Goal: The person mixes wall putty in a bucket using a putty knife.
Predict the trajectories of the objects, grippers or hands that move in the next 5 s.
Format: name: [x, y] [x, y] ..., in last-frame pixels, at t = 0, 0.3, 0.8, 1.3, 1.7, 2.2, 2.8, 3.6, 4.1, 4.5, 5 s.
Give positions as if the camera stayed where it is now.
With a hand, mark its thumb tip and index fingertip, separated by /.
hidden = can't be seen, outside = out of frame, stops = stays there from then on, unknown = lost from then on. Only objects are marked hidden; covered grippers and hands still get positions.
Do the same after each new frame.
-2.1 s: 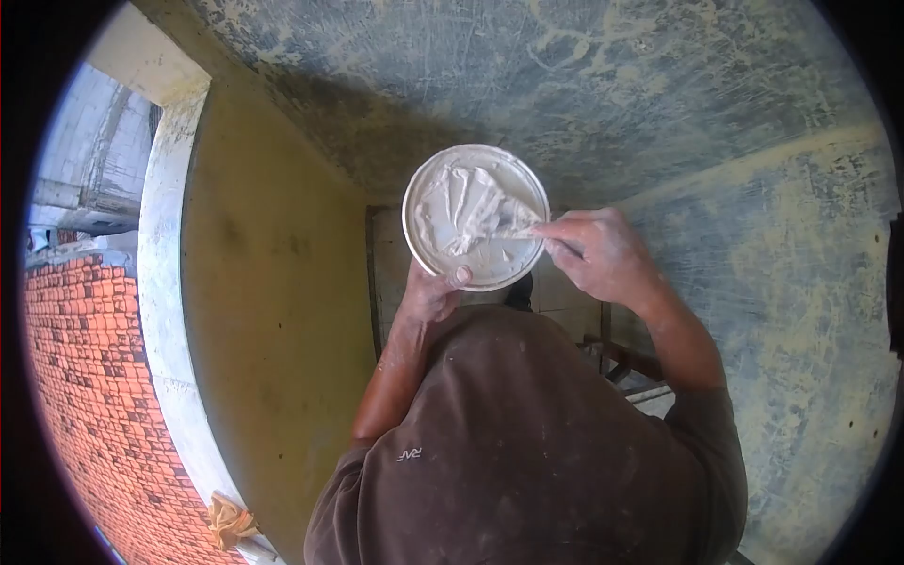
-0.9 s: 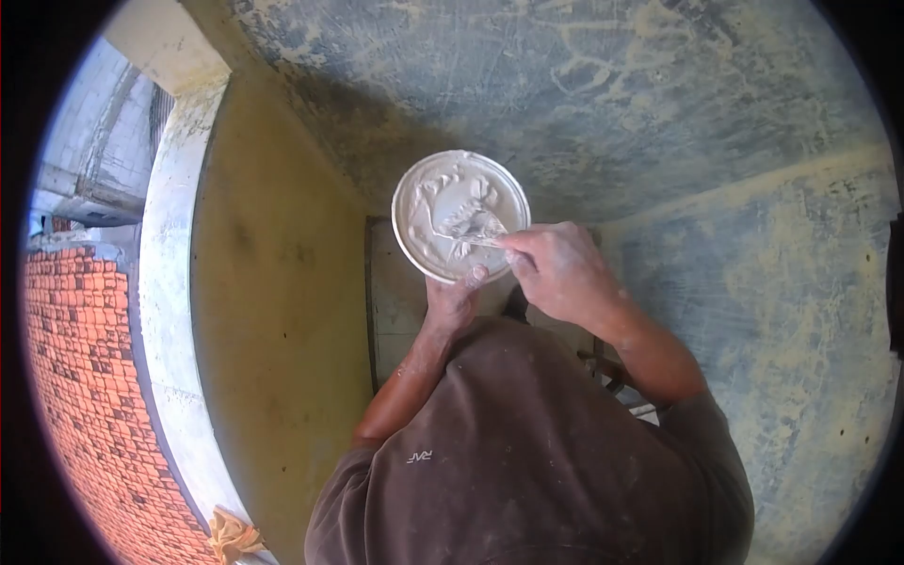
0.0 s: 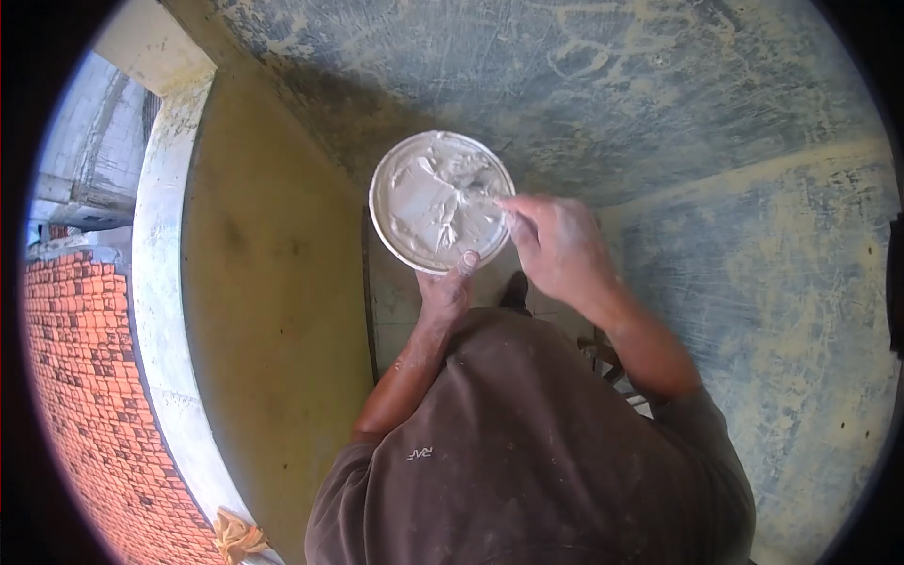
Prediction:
round white bucket lid with putty: [442, 203] [412, 200] [428, 198] [467, 211] [482, 228] [506, 220] [502, 208] [522, 215] [591, 235] [694, 327] [670, 425]
narrower putty knife: [497, 205] [547, 198] [507, 211] [545, 188] [578, 178] [614, 191] [583, 227] [570, 275] [640, 269] [727, 395] [699, 455]
left hand: [473, 256]/[439, 211] [426, 257]/[399, 207] [453, 259]/[418, 209] [456, 277]/[447, 216] [462, 304]/[453, 224] [475, 289]/[483, 217] [485, 264]/[482, 200] [502, 260]/[510, 211] [581, 275]/[580, 235] [685, 350]/[691, 325] [685, 415]/[681, 412]
right hand: [513, 218]/[503, 201] [565, 211]/[549, 198] [533, 222]/[518, 211] [576, 191]/[556, 187] [611, 184]/[593, 183] [646, 203]/[604, 172] [618, 244]/[598, 219] [594, 303]/[576, 281] [649, 308]/[647, 283] [721, 412]/[728, 398] [692, 469]/[694, 462]

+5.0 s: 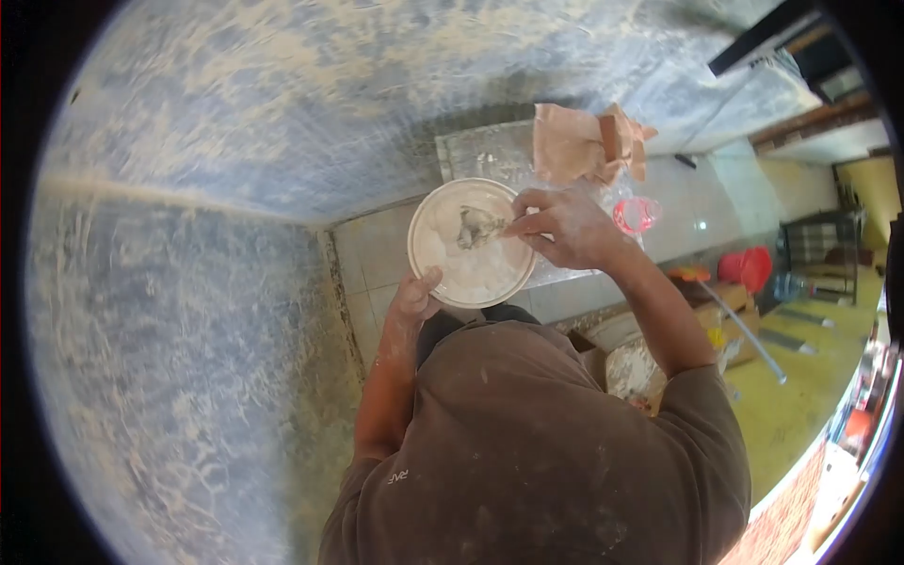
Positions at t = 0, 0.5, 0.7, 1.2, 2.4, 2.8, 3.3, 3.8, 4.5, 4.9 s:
round white bucket lid with putty: [473, 243] [506, 230] stops
narrower putty knife: [503, 227] [533, 234] [528, 253] [508, 253] [492, 252] [482, 255] [493, 267] [494, 264] [494, 265] [488, 253]
wider putty knife: [582, 230] [582, 230] [582, 230] [582, 230] [524, 218] [522, 225] [518, 231] [511, 241] [515, 252] [519, 249]
left hand: [434, 269]/[446, 239] [485, 211]/[496, 206] [499, 204]/[493, 200] [510, 254]/[513, 261] [486, 255]/[495, 258] [487, 264]/[483, 262] [508, 276]/[497, 267] [505, 272]/[494, 264] [504, 274]/[494, 265] [498, 268]/[487, 259]
right hand: [532, 235]/[517, 234] [535, 251]/[531, 241] [534, 266]/[536, 264] [532, 266]/[540, 258] [532, 233]/[529, 223] [534, 249]/[529, 235] [522, 245]/[521, 234] [518, 255]/[516, 244] [525, 261]/[521, 260] [529, 280]/[534, 261]

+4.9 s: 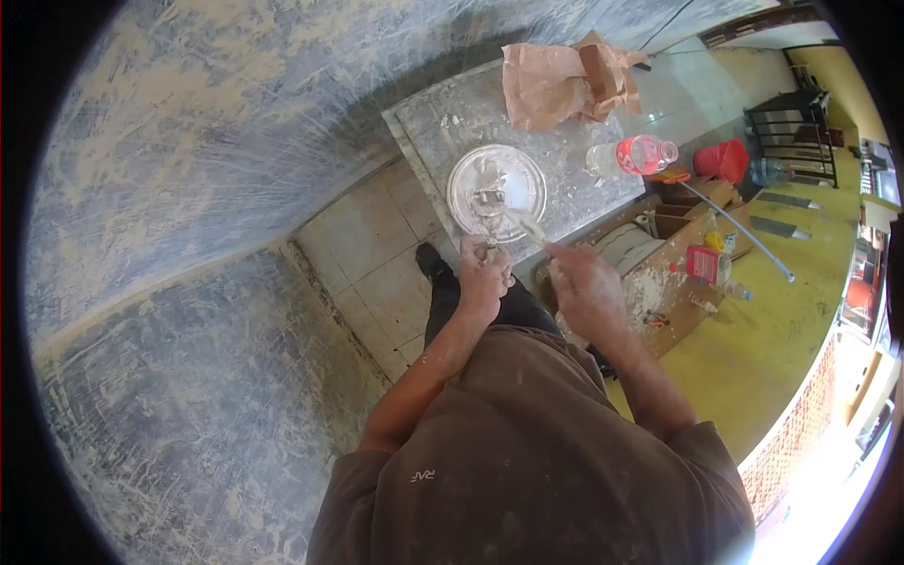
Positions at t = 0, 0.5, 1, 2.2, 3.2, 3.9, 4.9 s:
wider putty knife: [541, 239] [535, 191] [517, 204] [520, 206] [523, 231] [565, 186] [564, 221]
left hand: [506, 250]/[491, 243] [493, 251]/[492, 247] [518, 246]/[511, 234] [505, 251]/[507, 249] [504, 255]/[508, 247] [474, 249]/[483, 263] [496, 248]/[485, 232]
right hand: [558, 268]/[556, 243] [551, 203]/[545, 194] [523, 225]/[519, 209] [534, 219]/[529, 210] [531, 234]/[526, 255] [577, 202]/[570, 213] [576, 236]/[573, 219]

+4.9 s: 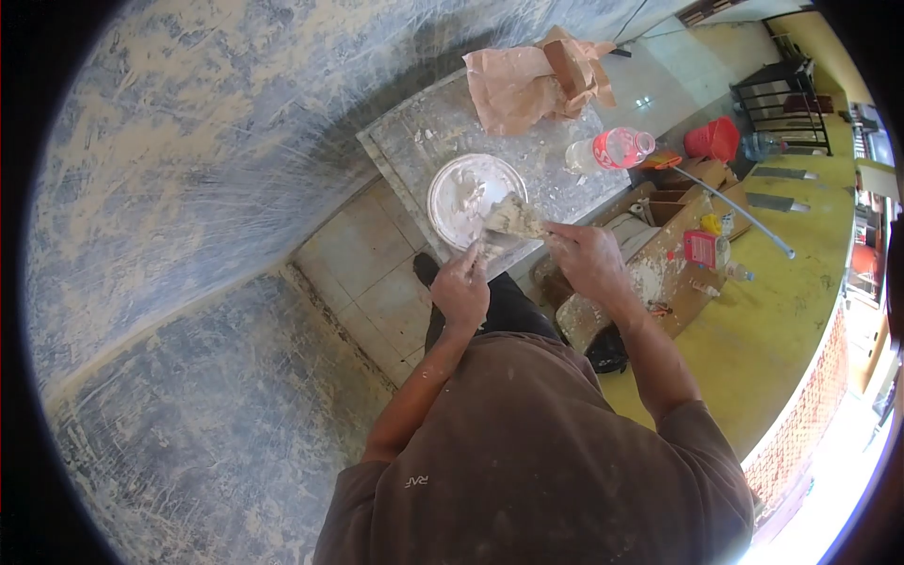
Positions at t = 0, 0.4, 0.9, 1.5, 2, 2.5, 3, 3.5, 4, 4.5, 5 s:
narrower putty knife: [477, 243] [471, 240] [463, 239] [469, 232] [436, 223] [429, 222] [422, 179] [442, 154] [440, 162] [416, 173] [430, 166]
wider putty knife: [541, 227] [514, 207] [552, 230] [523, 240] [547, 253] [539, 191] [531, 221] [499, 232] [489, 207] [509, 225] [521, 217]
left hand: [479, 260]/[468, 244] [474, 247]/[464, 236] [466, 253]/[460, 238] [473, 251]/[463, 232] [438, 238]/[427, 219] [421, 234]/[412, 229] [414, 194]/[415, 183] [435, 166]/[433, 153] [432, 170]/[433, 156] [413, 188]/[408, 170] [432, 181]/[424, 166]
right hand: [554, 242]/[551, 224] [529, 206]/[528, 209] [562, 240]/[561, 233] [521, 259]/[515, 267] [560, 271]/[554, 276] [557, 191]/[552, 186] [545, 235]/[546, 235] [504, 245]/[505, 247] [489, 218]/[492, 214] [507, 239]/[515, 228] [528, 232]/[530, 223]

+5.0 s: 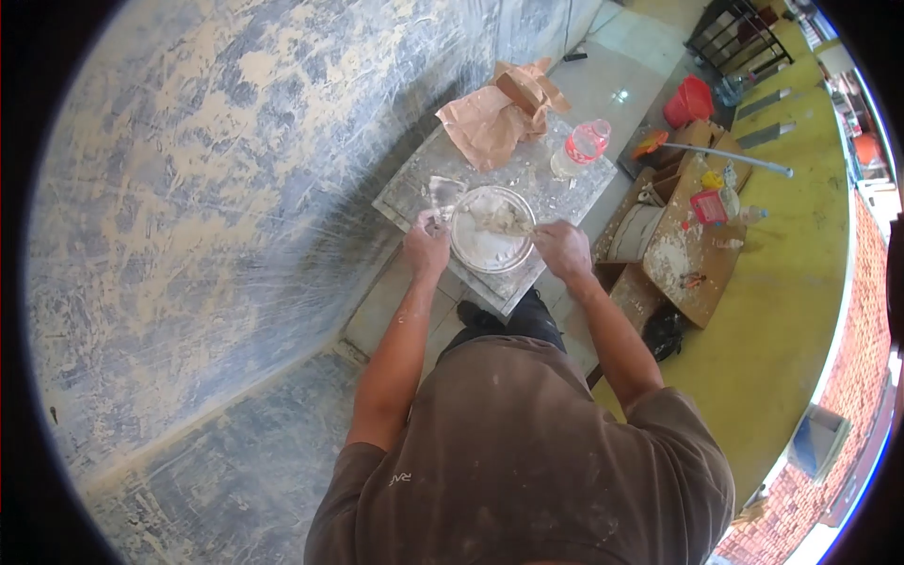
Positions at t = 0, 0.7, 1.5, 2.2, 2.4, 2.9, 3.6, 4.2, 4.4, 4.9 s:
narrower putty knife: [439, 212] [444, 217] [477, 230] [468, 234] [461, 233] [474, 234] [434, 219] [446, 230] stops
wider putty knife: [527, 230] [501, 227] [518, 228] [512, 227] [524, 248] [512, 228] [548, 239] [525, 252] [504, 256] [489, 237]
left hand: [445, 223]/[435, 213] [447, 227]/[437, 217] [480, 240]/[485, 244] [470, 237]/[476, 249] [460, 242]/[467, 248] [482, 234]/[487, 244] [439, 230]/[446, 235] [459, 246]/[435, 224] stops
right hand: [536, 240]/[537, 233] [508, 241]/[510, 229] [532, 245]/[521, 229] [513, 240]/[511, 232] [532, 257]/[531, 250] [526, 249]/[515, 227] [558, 236]/[554, 227] [528, 260]/[526, 250] [503, 269]/[501, 254] [489, 252]/[489, 241]

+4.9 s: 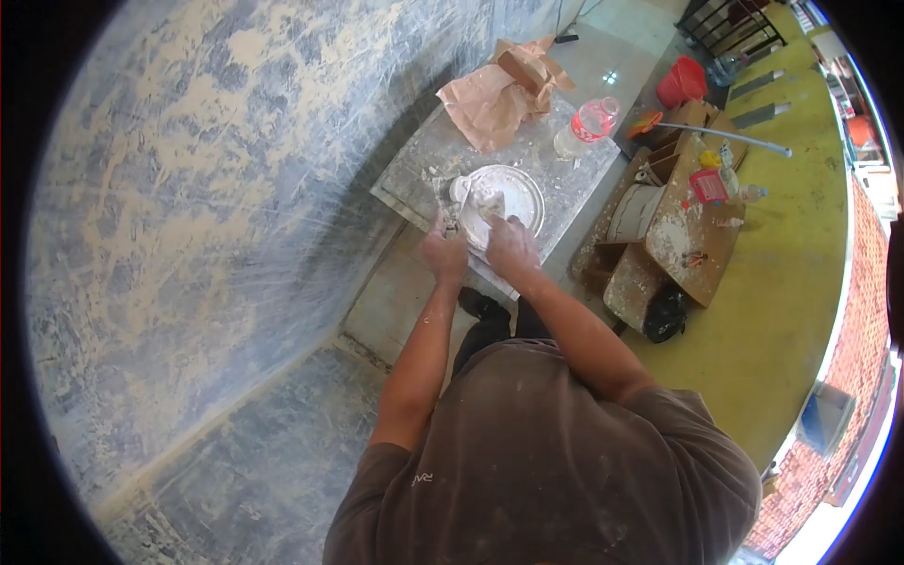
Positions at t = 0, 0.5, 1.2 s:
wider putty knife: [496, 220] [497, 206] [538, 203]
left hand: [463, 228]/[440, 210] [465, 232]/[444, 211] [456, 228]/[460, 225]
right hand: [496, 236]/[495, 224] [506, 222]/[496, 211] [542, 214]/[537, 187]

